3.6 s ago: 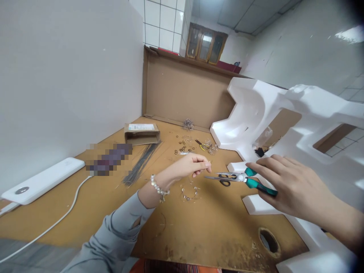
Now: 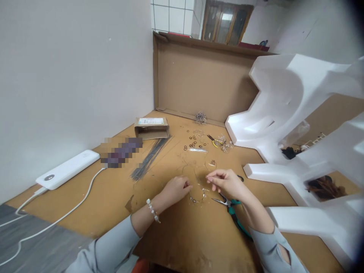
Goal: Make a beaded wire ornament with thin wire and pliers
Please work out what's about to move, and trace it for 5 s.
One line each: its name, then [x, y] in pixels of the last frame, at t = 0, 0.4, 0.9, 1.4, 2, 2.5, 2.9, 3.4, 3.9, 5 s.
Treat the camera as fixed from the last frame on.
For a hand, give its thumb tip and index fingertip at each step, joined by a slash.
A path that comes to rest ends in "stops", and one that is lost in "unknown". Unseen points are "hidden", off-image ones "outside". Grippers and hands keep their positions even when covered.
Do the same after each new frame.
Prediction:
beaded wire ring: [198, 194] [196, 194] [194, 196] [192, 195] [190, 186] [191, 183] [194, 184] [195, 184] [195, 187] [187, 192]
short thin wire piece: [205, 179] [200, 185] [199, 185] [201, 185] hidden hidden hidden hidden hidden hidden
left hand: [191, 185]/[188, 188] [194, 181]/[192, 188] [196, 182]/[196, 187] [200, 183]/[204, 183] [188, 169]/[187, 172] [187, 169]/[187, 171] [190, 173]/[191, 174] [193, 179]/[196, 183] [193, 178]/[193, 182] [191, 170]/[191, 178]
right hand: [208, 177]/[207, 180] [202, 184]/[202, 188] [202, 186]/[200, 189] [203, 185]/[201, 188] [194, 193]/[197, 198] [197, 181]/[196, 177] [197, 177]/[200, 181] [198, 180]/[197, 177] [198, 180]/[196, 180] [193, 183]/[192, 184]

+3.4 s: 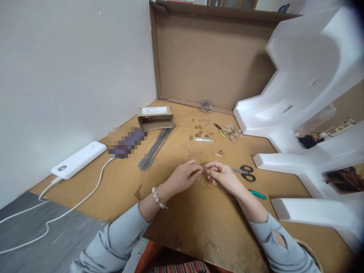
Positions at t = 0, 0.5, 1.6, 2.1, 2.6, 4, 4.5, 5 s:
green-handled needle-nose pliers: [253, 193] [253, 193] [253, 193] [253, 193] [237, 196] [231, 197] [231, 198] [231, 200]
beaded wire ring: [202, 177] [203, 179] [195, 185] [197, 190] [194, 190] [196, 197] stops
left hand: [200, 171]/[203, 174] [200, 170]/[200, 173] [198, 162]/[198, 170] [200, 167]/[200, 174] [198, 165]/[197, 171] [203, 172]/[203, 180] stops
right hand: [205, 172]/[205, 169] [205, 172]/[203, 172] [200, 175]/[199, 176] [208, 185]/[207, 184] [249, 216]/[241, 189] [249, 213]/[235, 198] [249, 215]/[236, 200] [249, 217]/[235, 202]

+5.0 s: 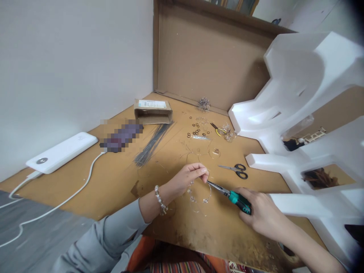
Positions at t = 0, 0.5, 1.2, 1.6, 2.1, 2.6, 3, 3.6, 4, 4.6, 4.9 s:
beaded wire ring: [200, 193] [200, 192] [200, 192] [200, 192] [200, 193] [201, 189] [203, 182] [203, 183] [204, 185] [204, 188] [205, 189]
right hand: [245, 210]/[232, 197] [245, 210]/[232, 195] [244, 211]/[230, 196] [244, 212]/[230, 199] [244, 212]/[232, 201] [247, 213]/[237, 207] [248, 211]/[237, 202] [249, 210]/[238, 197] [245, 208]/[238, 196] [237, 200]/[236, 190] [238, 201]/[237, 189]

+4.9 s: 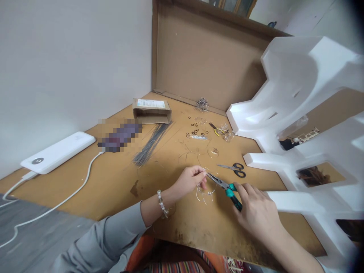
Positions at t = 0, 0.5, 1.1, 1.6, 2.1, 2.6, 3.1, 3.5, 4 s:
green-handled needle-nose pliers: [227, 187] [230, 191] [229, 191] [225, 190] [225, 187] [231, 187] [251, 185] stops
beaded wire ring: [205, 188] [207, 191] [207, 190] [208, 186] [207, 186] [207, 177] [209, 182] stops
left hand: [208, 172]/[205, 179] [210, 175]/[206, 182] [209, 172]/[207, 179] [206, 172]/[206, 178] [204, 169]/[204, 174] [204, 166]/[203, 171] [207, 170]/[207, 175] [208, 170]/[206, 175] [206, 170]/[204, 172]
right hand: [236, 199]/[235, 188] [239, 202]/[238, 192] [238, 202]/[236, 188] [233, 202]/[234, 189] [235, 199]/[233, 185] [232, 195]/[237, 186] [227, 182]/[222, 179] [215, 175]/[211, 178] [217, 175]/[215, 178]

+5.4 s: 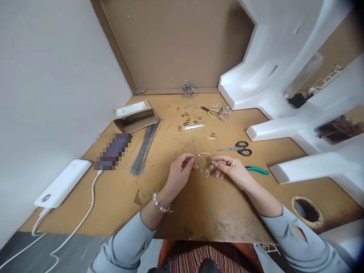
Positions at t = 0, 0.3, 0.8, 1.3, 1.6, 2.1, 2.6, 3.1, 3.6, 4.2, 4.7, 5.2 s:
beaded wire ring: [204, 163] [205, 162] [206, 163] [204, 166] [204, 167] [206, 173] [204, 181] [207, 184] stops
thin wire strand: hidden hidden hidden hidden hidden hidden [189, 145] [189, 145] [189, 145] [191, 141] [194, 145] [209, 143]
left hand: [194, 159]/[195, 159] [195, 160]/[197, 160] [196, 161]/[196, 159] [197, 161]/[196, 164] [198, 162]/[199, 166] [198, 163]/[198, 170] [199, 168]/[197, 176] [202, 170]/[200, 176] [201, 170]/[200, 176] [202, 169]/[201, 174] [193, 158]/[196, 158] [204, 147]/[206, 151]
right hand: [212, 163]/[211, 160] [215, 161]/[213, 157] [214, 162]/[212, 157] [213, 163]/[213, 159] [214, 164]/[210, 160] [216, 168]/[208, 165] [202, 137]/[201, 139] [205, 128]/[205, 129] [197, 139]/[195, 140] [195, 144]/[194, 140] [198, 150]/[198, 142] [215, 147]/[211, 149]

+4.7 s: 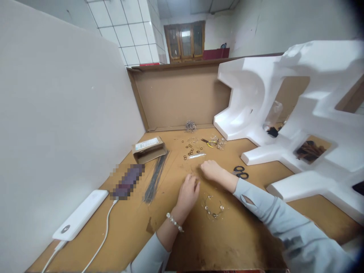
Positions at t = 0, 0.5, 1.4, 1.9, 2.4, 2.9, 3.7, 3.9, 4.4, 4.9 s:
thin wire strand: [198, 171] [210, 168] [213, 163] [213, 165] [213, 164] [214, 163] [214, 164] [214, 164] [216, 165] [217, 167]
left hand: [199, 182]/[201, 182] [207, 172]/[208, 175] [214, 161]/[211, 163] [211, 166]/[211, 166] [214, 166]/[211, 167] [213, 164]/[214, 167] [212, 160]/[212, 163] [214, 161]/[213, 164] stops
right hand: [202, 175]/[201, 169] [215, 171]/[213, 173] [216, 162]/[217, 162] [215, 165]/[216, 166] [216, 164]/[217, 164] [218, 163]/[215, 161] [217, 162]/[221, 168] [215, 165]/[219, 169] [229, 176]/[228, 176] [252, 206]/[245, 194]

